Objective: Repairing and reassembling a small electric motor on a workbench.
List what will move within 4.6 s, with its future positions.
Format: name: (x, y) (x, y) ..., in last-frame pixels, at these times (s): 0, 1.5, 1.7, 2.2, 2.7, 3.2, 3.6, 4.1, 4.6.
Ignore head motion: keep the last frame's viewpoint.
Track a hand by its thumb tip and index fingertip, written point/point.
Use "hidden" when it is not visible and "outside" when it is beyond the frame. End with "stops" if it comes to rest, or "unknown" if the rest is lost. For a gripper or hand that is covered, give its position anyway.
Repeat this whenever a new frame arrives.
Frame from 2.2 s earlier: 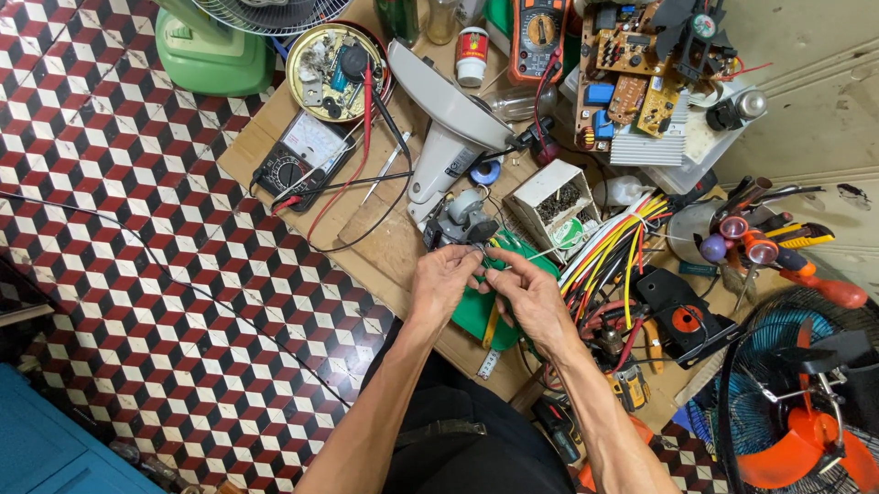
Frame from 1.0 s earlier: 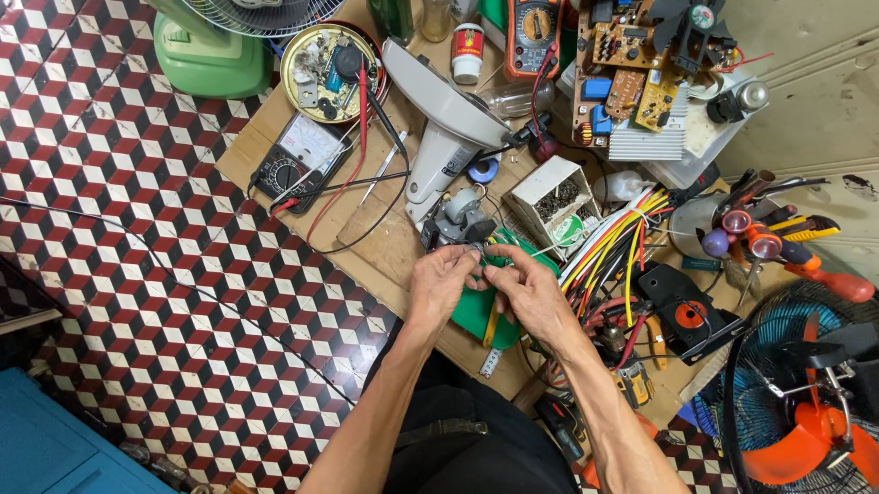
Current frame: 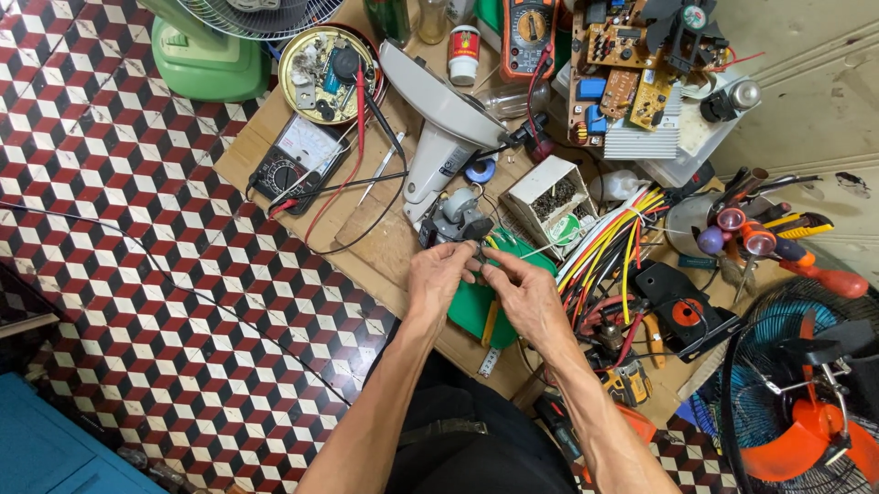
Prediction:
green utility knife: hidden (506, 323) (511, 318) (529, 310) (508, 263) (516, 251) (511, 263) (533, 373) (564, 322)
left hand: (472, 243)/(477, 254) (477, 254)/(475, 253) (474, 253)/(476, 253) (475, 260)/(474, 255) (482, 250)/(483, 236) (483, 248)/(478, 238) (476, 252)/(476, 240) (499, 269)/(496, 258) (488, 261)/(496, 252)
right hand: (488, 270)/(486, 252) (491, 266)/(480, 252) (496, 261)/(484, 250) (518, 253)/(503, 251) (492, 259)/(504, 241) (497, 251)/(507, 239) (493, 257)/(506, 242) (546, 311)/(520, 307) (553, 266)/(522, 264)

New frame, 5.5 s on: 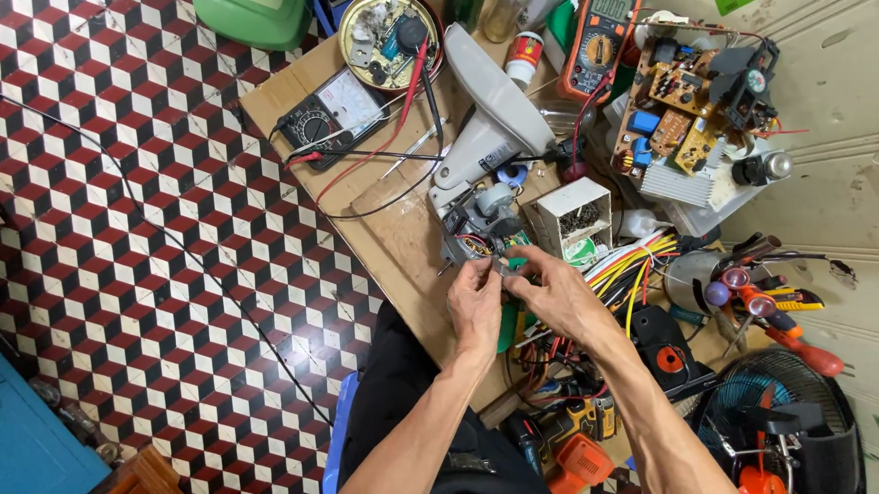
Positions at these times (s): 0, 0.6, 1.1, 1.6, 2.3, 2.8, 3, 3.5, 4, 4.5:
green utility knife: hidden hidden hidden (533, 292) hidden hidden hidden (530, 316) hidden hidden

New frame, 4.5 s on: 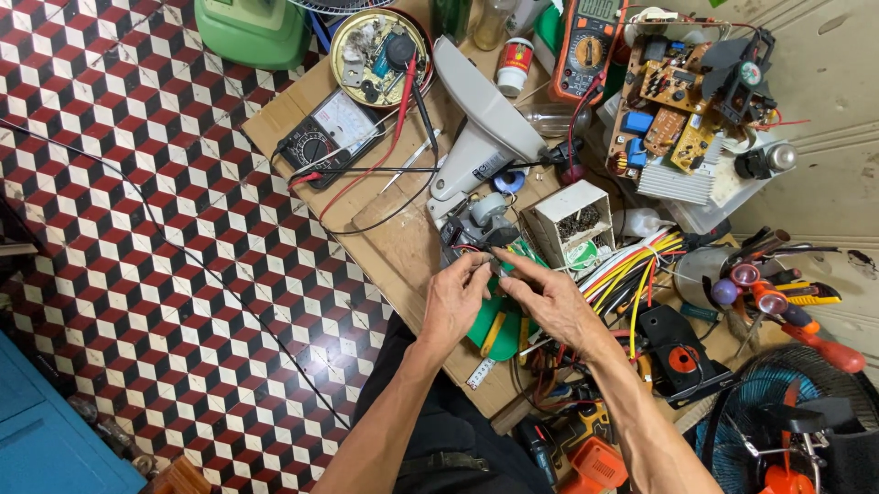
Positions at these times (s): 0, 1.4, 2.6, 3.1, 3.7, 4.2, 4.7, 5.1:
green utility knife: hidden (539, 307) (519, 264) (519, 264) (588, 348) (570, 382) (566, 394) (563, 402)
small electric fan motor on grey mount: (479, 229) (477, 228) (477, 228) (475, 226) (478, 230) (504, 241) (500, 245) (498, 231)
left hand: (488, 268)/(489, 260) (489, 263)/(492, 259) (488, 264)/(483, 262) (484, 264)/(482, 263) (489, 280)/(488, 260) (468, 257)/(470, 231) (473, 246)/(484, 219) (463, 243)/(471, 202)
right hand: (506, 284)/(500, 253) (534, 256)/(516, 243) (499, 258)/(505, 251) (501, 249)/(504, 250) (574, 332)/(562, 348) (555, 375)/(562, 364) (579, 378)/(615, 370) (484, 266)/(502, 255)

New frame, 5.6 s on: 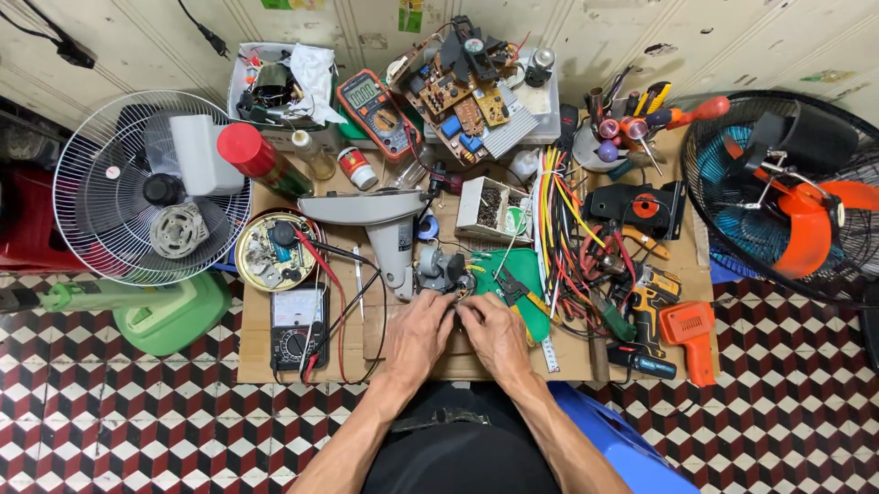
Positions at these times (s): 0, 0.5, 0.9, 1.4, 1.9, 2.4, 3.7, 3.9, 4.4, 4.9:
left hand: (449, 314)/(450, 297) (447, 301)/(447, 291) (451, 299)/(448, 293) (439, 310)/(435, 300) (440, 299)/(436, 290) (458, 283)/(455, 278) (460, 295)/(457, 287) (461, 295)/(458, 286) (461, 298)/(458, 289) (453, 295)/(447, 288)
right hand: (462, 310)/(464, 306) (478, 284)/(476, 291) (467, 300)/(467, 293) (476, 302)/(475, 287) (468, 304)/(468, 292) (470, 302)/(467, 294) (469, 305)/(467, 295) (469, 305)/(467, 293) (468, 304)/(467, 297) (467, 298)/(472, 288)

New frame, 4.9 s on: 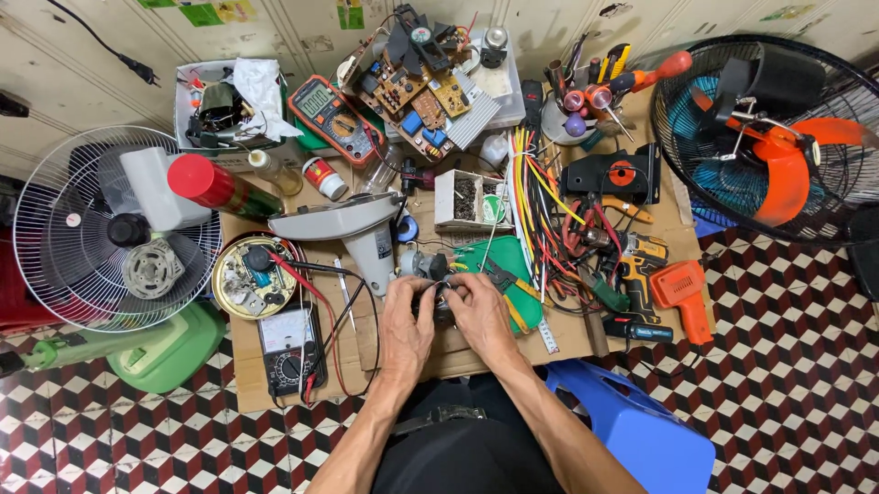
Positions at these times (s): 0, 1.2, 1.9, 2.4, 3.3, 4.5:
left hand: (431, 292)/(424, 286) (424, 293)/(419, 288) (429, 295)/(425, 292) (431, 296)/(426, 292) (433, 299)/(432, 303) (530, 183)/(528, 199)
right hand: (448, 292)/(452, 281) (443, 284)/(450, 283) (443, 294)/(449, 289) (444, 289)/(449, 287) (454, 294)/(457, 282) (637, 220)/(629, 216)

